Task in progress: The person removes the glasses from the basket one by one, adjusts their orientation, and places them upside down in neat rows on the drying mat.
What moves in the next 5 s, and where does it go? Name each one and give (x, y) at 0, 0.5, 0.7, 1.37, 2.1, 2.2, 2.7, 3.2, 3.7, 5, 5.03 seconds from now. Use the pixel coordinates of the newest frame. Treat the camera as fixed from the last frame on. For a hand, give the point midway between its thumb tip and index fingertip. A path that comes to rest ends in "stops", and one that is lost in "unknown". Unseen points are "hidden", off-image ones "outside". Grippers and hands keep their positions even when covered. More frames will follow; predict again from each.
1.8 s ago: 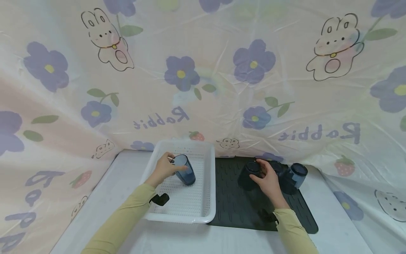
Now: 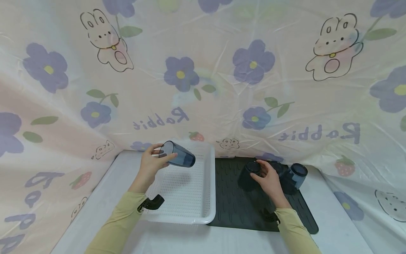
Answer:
translucent blue drinking glass: (178, 155) (184, 154) (186, 154) (197, 155) (207, 155) (208, 155) (212, 156) (216, 157) (219, 157) (225, 154) (225, 154)
left hand: (171, 149) (174, 150) (176, 150) (185, 151) (195, 150) (196, 151) (200, 152) (204, 153) (207, 153) (211, 150) (211, 150)
right hand: (257, 168) (257, 168) (257, 167) (257, 167) (257, 168) (257, 168) (257, 167) (257, 166) (259, 162) (252, 152) (251, 152)

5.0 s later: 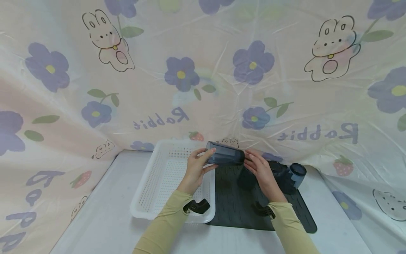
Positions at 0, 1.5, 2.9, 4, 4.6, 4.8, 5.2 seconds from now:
translucent blue drinking glass: (225, 154) (226, 159) (236, 156) (232, 165) (231, 171) (230, 172) (229, 174)
left hand: (211, 149) (213, 155) (192, 152) (176, 153) (172, 153) stops
right hand: (251, 152) (241, 155) (249, 147) (237, 158) (231, 164) (231, 165) (230, 167)

